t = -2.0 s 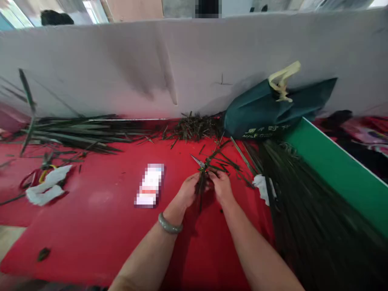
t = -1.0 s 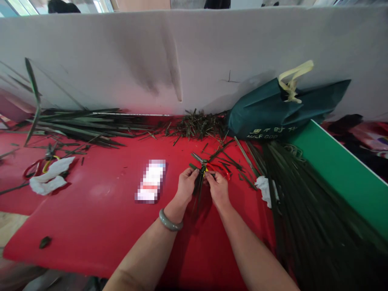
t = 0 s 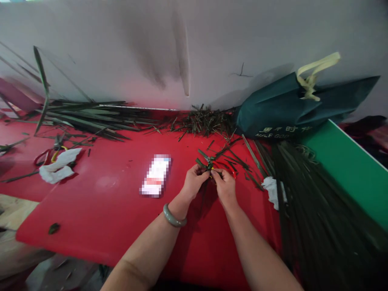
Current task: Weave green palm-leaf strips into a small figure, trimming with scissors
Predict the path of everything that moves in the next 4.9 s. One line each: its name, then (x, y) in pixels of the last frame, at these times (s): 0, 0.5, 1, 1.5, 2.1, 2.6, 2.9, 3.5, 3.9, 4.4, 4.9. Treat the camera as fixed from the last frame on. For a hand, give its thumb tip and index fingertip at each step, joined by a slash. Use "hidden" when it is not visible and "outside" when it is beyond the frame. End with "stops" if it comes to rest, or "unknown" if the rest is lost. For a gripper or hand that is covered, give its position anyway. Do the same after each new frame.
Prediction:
woven green palm-leaf figure: (207, 172) (208, 173) (207, 171) (214, 170) (200, 165) (197, 164) (191, 164) (185, 161) (186, 161) (192, 165) (193, 165)
scissors with yellow and red handles: (216, 165) (216, 165) (216, 165) (216, 165) (216, 165) (213, 171) (219, 166) (225, 174) (213, 183) (217, 181) (222, 180)
left hand: (211, 173)/(209, 167) (210, 173)/(210, 170) (209, 170)/(208, 171) (214, 175)/(213, 172) (204, 165)/(206, 166) (198, 162)/(200, 164) (192, 161)/(194, 165) (185, 161)/(185, 166) (187, 163)/(187, 167) (193, 168)/(192, 172) (192, 163)/(196, 167)
right hand: (213, 171)/(212, 171) (212, 172)/(212, 172) (223, 168)/(219, 166) (217, 170)/(217, 168) (219, 171)/(218, 169) (220, 181)/(219, 170) (220, 177)/(220, 166) (212, 182)/(220, 167) (204, 187)/(212, 172) (207, 184)/(214, 172) (212, 184)/(219, 168)

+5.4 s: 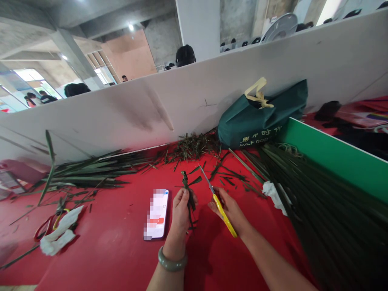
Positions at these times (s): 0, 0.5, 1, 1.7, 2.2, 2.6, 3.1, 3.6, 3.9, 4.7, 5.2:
woven green palm-leaf figure: (188, 192) (190, 191) (193, 190) (201, 193) (203, 194) (203, 198) (202, 199) (203, 199) (203, 199) (204, 196) (208, 199)
scissors with yellow and red handles: (216, 197) (216, 196) (216, 189) (214, 194) stops
left hand: (188, 190)/(192, 195) (190, 191)/(194, 196) (193, 192)/(196, 198) (203, 196)/(207, 196) (202, 195)/(207, 193) (201, 195)/(207, 193) (201, 195)/(205, 194) (200, 194)/(208, 191) (202, 196)/(207, 191) (207, 197)/(210, 196) (205, 196)/(206, 194)
right hand: (209, 203)/(210, 190) (211, 202)/(210, 190) (219, 197)/(219, 183) (213, 197)/(211, 194) (208, 201)/(210, 205) (207, 204)/(207, 208) (207, 207)/(205, 210) (205, 202)/(206, 209) (207, 201)/(205, 207) (210, 199)/(210, 197) (212, 196)/(213, 197)

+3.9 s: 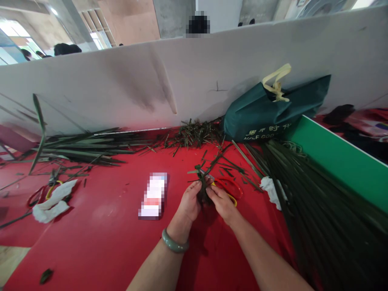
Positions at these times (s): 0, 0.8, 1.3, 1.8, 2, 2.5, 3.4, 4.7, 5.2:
woven green palm-leaf figure: (202, 186) (204, 183) (207, 187) (205, 187) (204, 186) (199, 186) (216, 181) (203, 180) (199, 177)
right hand: (206, 188)/(203, 194) (209, 187)/(209, 185) (212, 185)/(212, 186) (212, 185)/(212, 187) (215, 182)/(212, 183) (205, 190)/(199, 192) (219, 180)/(220, 187) (211, 188)/(211, 193) (209, 188)/(207, 190)

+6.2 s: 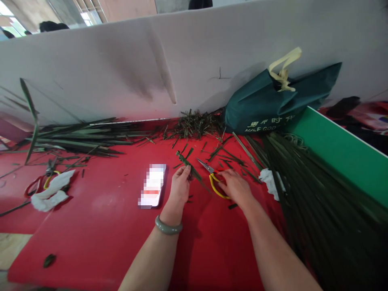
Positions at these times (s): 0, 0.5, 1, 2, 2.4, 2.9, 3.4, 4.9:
woven green palm-leaf figure: (189, 166) (189, 167) (192, 171) (205, 181) (204, 180) (204, 179) (198, 177) (196, 176)
scissors with yellow and red handles: (214, 174) (227, 165) (256, 220) (249, 225) (246, 223) (247, 223) (249, 200) (224, 201)
left hand: (189, 168)/(190, 169) (189, 167)/(191, 170) (192, 170)/(193, 171) (207, 184)/(209, 182) (206, 183)/(209, 179) (206, 183)/(209, 180) (202, 181)/(204, 180) (195, 175)/(198, 172)
right hand: (220, 182)/(218, 174) (222, 177)/(222, 166) (250, 234)/(248, 204) (252, 250)/(242, 212) (248, 246)/(240, 211) (247, 244)/(239, 213) (247, 213)/(245, 195) (213, 194)/(211, 193)

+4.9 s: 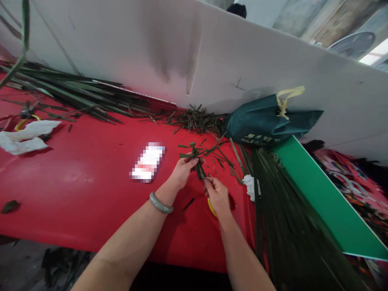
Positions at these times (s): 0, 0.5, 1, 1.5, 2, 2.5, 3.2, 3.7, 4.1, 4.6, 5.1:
woven green palm-leaf figure: (197, 162) (197, 164) (197, 163) (200, 169) (211, 183) (208, 176) (213, 174) (212, 176) (212, 177) stops
left hand: (199, 159)/(200, 158) (199, 160)/(195, 150) (202, 165)/(198, 149) (206, 175)/(207, 170) (214, 192)/(217, 191) (212, 183)/(214, 179) (217, 178)/(216, 169) (214, 180)/(217, 172) (214, 179)/(216, 173) (213, 181)/(216, 174) (213, 183)/(213, 182)
right hand: (207, 181)/(204, 180) (213, 179)/(210, 178) (214, 181)/(213, 181) (225, 175)/(222, 173) (228, 174)/(224, 171) (216, 176)/(213, 172) (219, 174)/(218, 173) (217, 175)/(214, 175) stops

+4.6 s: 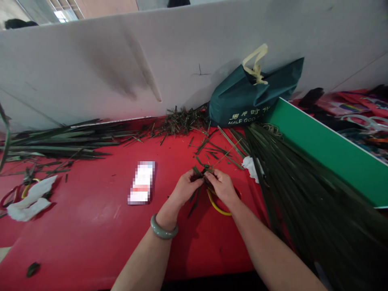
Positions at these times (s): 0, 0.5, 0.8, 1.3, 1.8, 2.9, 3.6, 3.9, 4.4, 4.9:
woven green palm-leaf figure: (203, 177) (203, 179) (202, 180) (203, 181) (203, 182) (193, 180) (186, 169) (181, 167) (205, 138) (209, 149)
left hand: (203, 180)/(206, 172) (205, 183)/(205, 181) (204, 183)/(208, 180) (205, 183)/(208, 181) (207, 186)/(210, 184) (199, 179)/(203, 177) (186, 175)/(190, 173) (182, 172)/(184, 168) (196, 174)/(199, 172) (203, 180)/(207, 178)
right hand: (207, 173)/(204, 175) (206, 174)/(205, 175) (206, 176)/(206, 175) (208, 174)/(208, 173) (214, 170)/(215, 167) (232, 161)/(247, 150) (213, 172)/(209, 170) (214, 173)/(208, 170) (208, 171)/(206, 172) (205, 175)/(203, 174)

